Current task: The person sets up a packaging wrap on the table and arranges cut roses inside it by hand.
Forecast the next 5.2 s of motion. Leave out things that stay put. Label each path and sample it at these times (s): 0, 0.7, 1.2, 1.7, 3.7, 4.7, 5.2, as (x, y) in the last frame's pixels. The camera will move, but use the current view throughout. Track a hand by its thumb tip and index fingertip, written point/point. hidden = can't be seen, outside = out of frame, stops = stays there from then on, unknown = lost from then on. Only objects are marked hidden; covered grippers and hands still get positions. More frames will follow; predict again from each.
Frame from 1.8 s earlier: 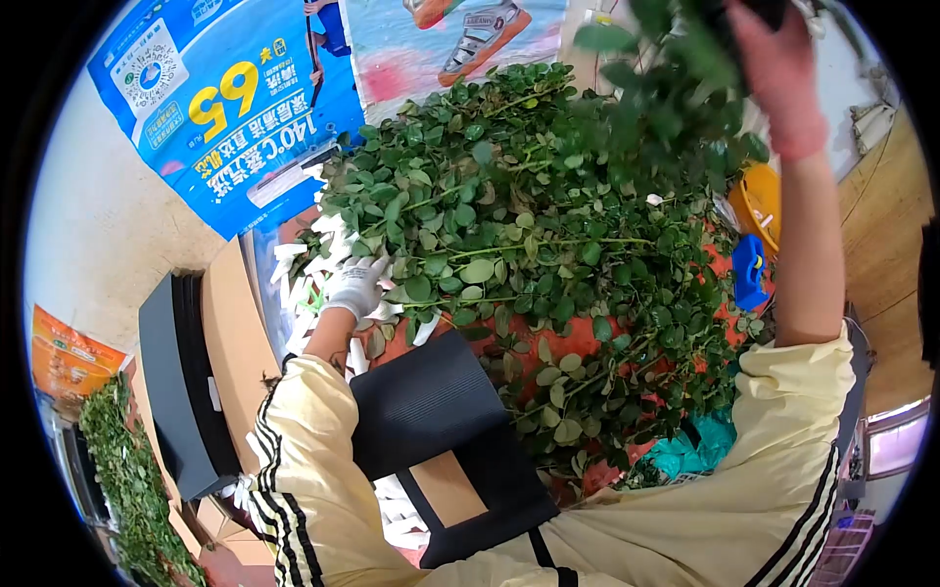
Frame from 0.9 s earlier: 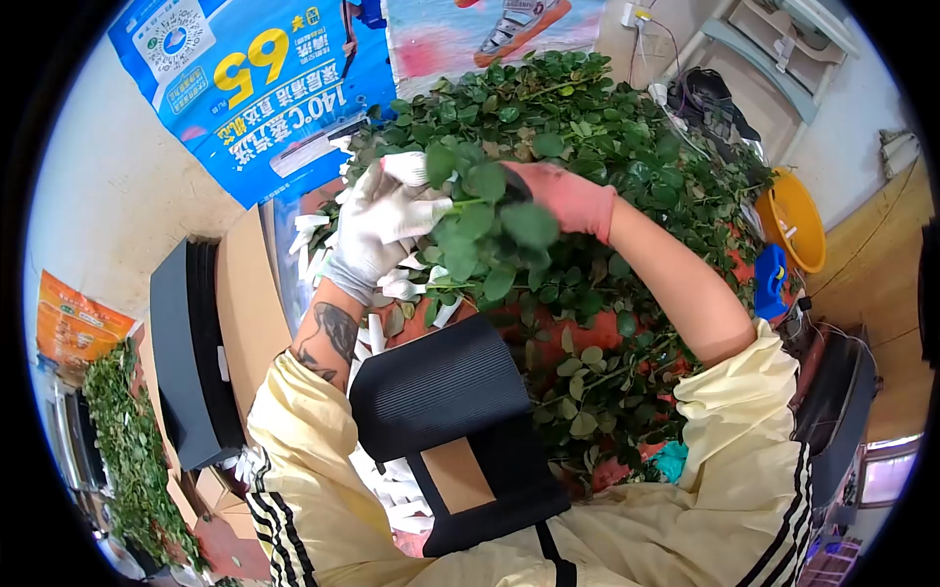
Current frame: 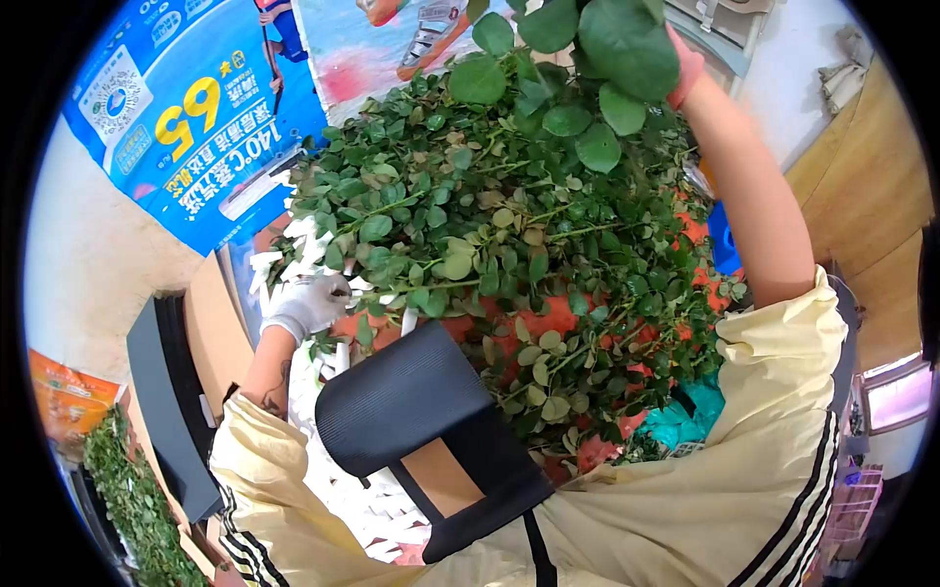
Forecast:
bunch of leafy pink roses: (587, 59) (405, 207) (456, 181) (516, 151) (655, 104) (855, 141) (855, 141)
left hand: (350, 307)/(348, 302) (267, 227)/(327, 210) (301, 150)/(337, 131) (618, 364)/(590, 329) (599, 359)/(600, 339) stops
right hand: (578, 6)/outside (427, 181)/(401, 155) (476, 175)/(467, 134) (527, 156)/(494, 125) (694, 50)/(657, 17) unknown

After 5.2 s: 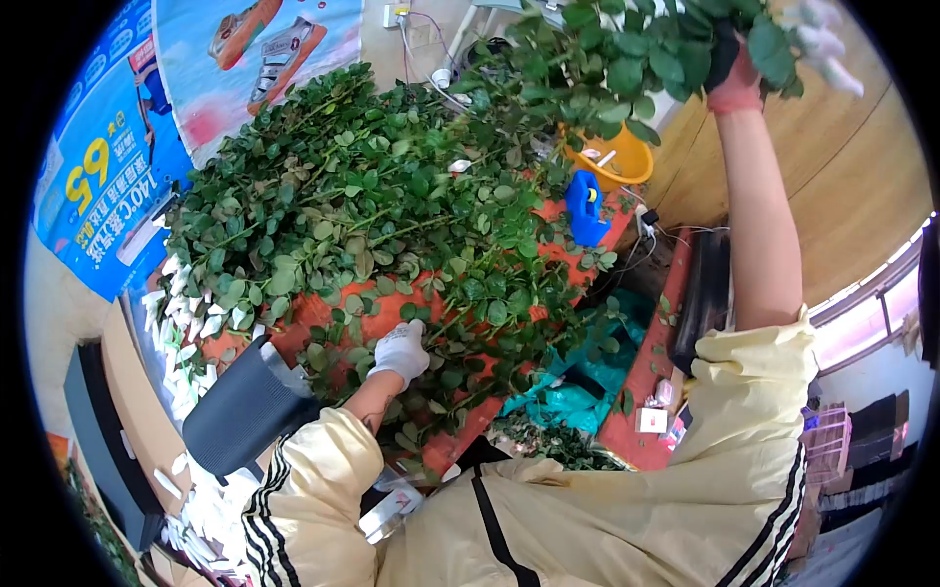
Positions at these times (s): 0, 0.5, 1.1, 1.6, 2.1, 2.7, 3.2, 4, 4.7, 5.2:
black corrugated packaging wrap: (257, 414) (257, 414) (285, 454) (264, 445) stops
bunch of leafy pink roses: (676, 47) (598, 4) outside (306, 496) (319, 461) (301, 464) (296, 464) (317, 453) (326, 458) (301, 460)
white foam net sleeve: hidden hidden hidden hidden (304, 515) (280, 507) (268, 510) (299, 511) (263, 520) hidden
white foam net sleeve: hidden hidden hidden (248, 536) (260, 481) (255, 466) stops
left hand: (418, 350)/(419, 332) (423, 348)/(414, 333) (323, 553)/(305, 525) (312, 556)/(302, 540) (269, 564)/(264, 538) (269, 500)/(255, 480) (256, 501)/(245, 485) (292, 523)/(288, 518) (254, 535)/(252, 532) (288, 531)/(292, 519)
right hand: (708, 20)/(706, 2) outside (451, 57)/(442, 39) (287, 487)/(272, 458) (311, 453)/(298, 426) (320, 441)/(310, 417) (312, 498)/(308, 486) (317, 490)/(318, 487) (321, 490)/(327, 489) (307, 496)/(302, 488)

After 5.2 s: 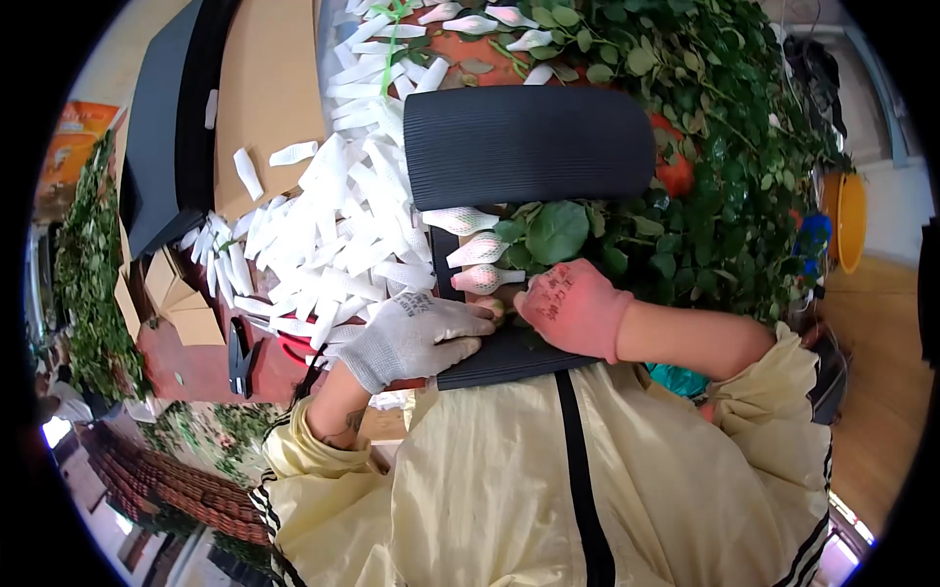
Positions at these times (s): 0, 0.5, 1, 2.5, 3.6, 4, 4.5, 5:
white foam net sleeve: (480, 279) (480, 279) (482, 288) (458, 287) hidden hidden hidden hidden
left hand: (471, 342)/(484, 325) (471, 346)/(481, 332) (468, 315)/(476, 291) (413, 307)/(416, 295) (462, 344)/(479, 319) (480, 325)/(493, 303) (482, 330)/(494, 307) (455, 270)/(459, 253)
right hand: (535, 309)/(527, 293) (534, 298)/(507, 266) (528, 297)/(505, 271) (537, 283)/(530, 275) (539, 293)/(519, 275) (534, 283)/(523, 249) (529, 279)/(518, 249) (530, 270)/(519, 249)

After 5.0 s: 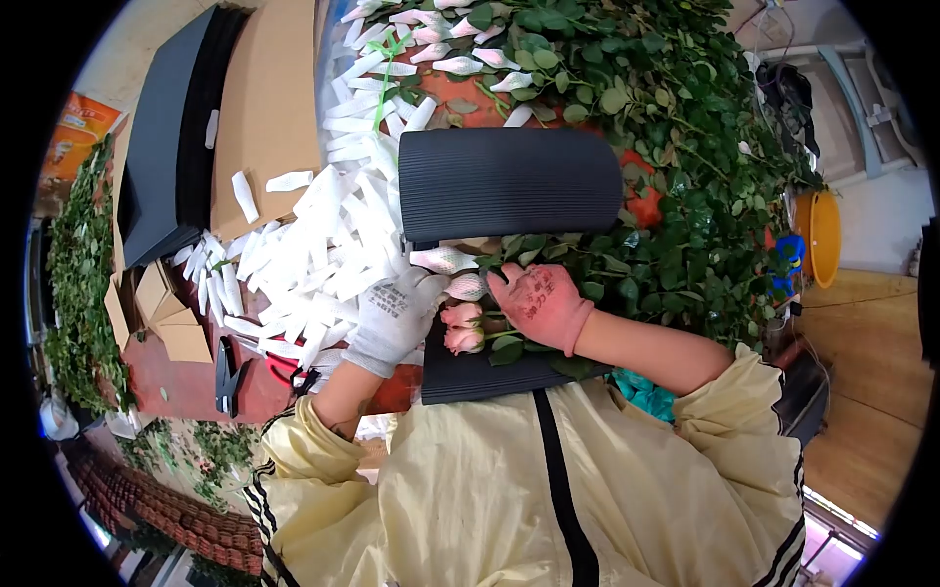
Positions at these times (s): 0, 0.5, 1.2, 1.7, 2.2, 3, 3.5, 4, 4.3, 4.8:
bunch of leafy pink roses: (546, 296) (547, 301) (549, 301) (557, 299) (556, 298) (572, 301) (564, 301) (547, 312) (549, 306) (556, 305)
white foam net sleeve: (463, 288) (395, 295) hidden hidden hidden hidden hidden hidden hidden hidden
white foam net sleeve: (442, 260) (442, 260) (442, 260) (442, 260) (442, 260) (442, 260) (442, 260) (446, 262) (460, 253) (464, 259)
left hand: (438, 297)/(442, 281) (399, 317)/(411, 286) (474, 337)/(480, 291) (475, 339)/(483, 295) (475, 338)/(487, 292) (479, 342)/(484, 296) (477, 340)/(483, 297) (479, 343)/(476, 292) (475, 342)/(470, 294) (472, 334)/(475, 293)
right hand: (507, 297)/(497, 277) (510, 297)/(499, 277) (584, 289)/(588, 264) (627, 277)/(628, 272) (628, 271)/(630, 254) (658, 269)/(661, 247) (641, 290)/(635, 266) (492, 267)/(484, 253) (513, 266)/(497, 247) (513, 265)/(495, 246)

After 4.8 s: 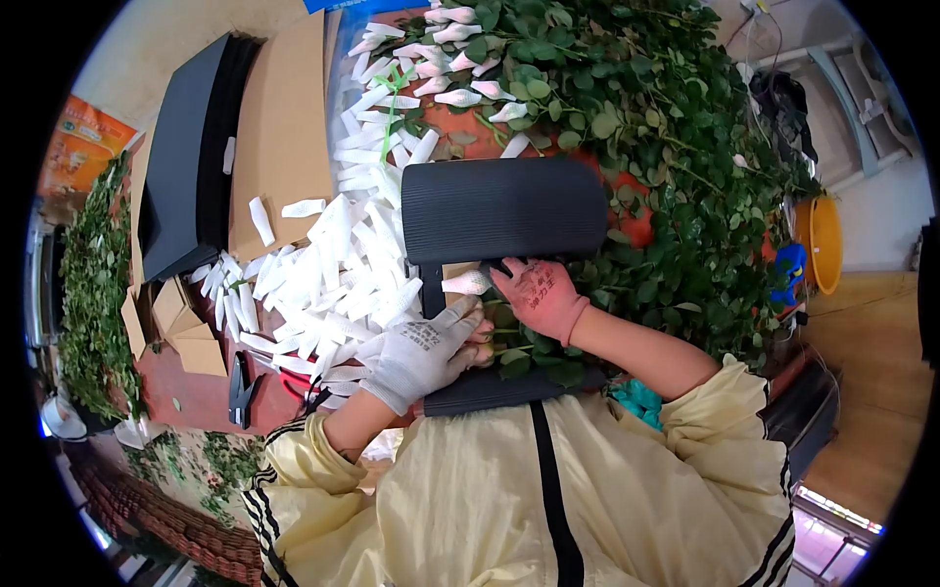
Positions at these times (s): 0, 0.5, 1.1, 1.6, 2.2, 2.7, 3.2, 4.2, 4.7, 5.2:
single long-stemmed pink rose: hidden hidden hidden hidden hidden hidden hidden (521, 41) outside hidden
white foam net sleeve: hidden hidden hidden hidden hidden hidden hidden (464, 18) outside hidden
left hand: (472, 350)/(475, 312) (447, 292)/(447, 279) (433, 306)/(446, 284) (439, 289)/(468, 275) (461, 307)/(464, 276) (470, 333)/(466, 277) (462, 338)/(460, 283) (482, 329)/(473, 284) (482, 329)/(470, 285) (482, 318)/(470, 280)
right hand: (510, 287)/(494, 269) (511, 290)/(497, 270) (502, 293)/(495, 272) (501, 312)/(500, 304) (506, 338)/(507, 322) (495, 345)/(505, 325) (502, 359)/(501, 334) (515, 53)/(515, 48) outside unknown

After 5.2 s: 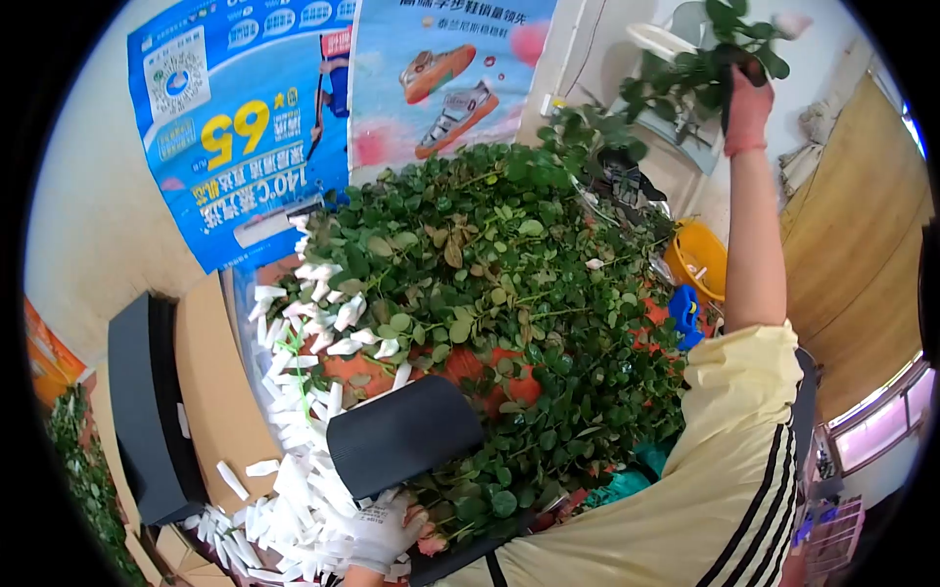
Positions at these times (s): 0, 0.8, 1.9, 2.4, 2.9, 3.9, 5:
single long-stemmed pink rose: (698, 73) (402, 432) (424, 445) (450, 439) (478, 438) (563, 322) (456, 474)
white foam net sleeve: (790, 25) (320, 507) (343, 537) hidden hidden hidden hidden
left hand: (424, 515)/(406, 492) (310, 543)/(295, 486) (304, 584)/(307, 549) (402, 524)/(355, 479) (474, 501)/(441, 461) (447, 511)/(400, 446) (436, 535)/(415, 517)
right hand: (721, 62)/(720, 54) (415, 511)/(380, 490) (429, 493)/(418, 485) (464, 451)/(440, 428) (460, 456)/(449, 421) (578, 339)/(585, 311) (458, 486)/(437, 476)

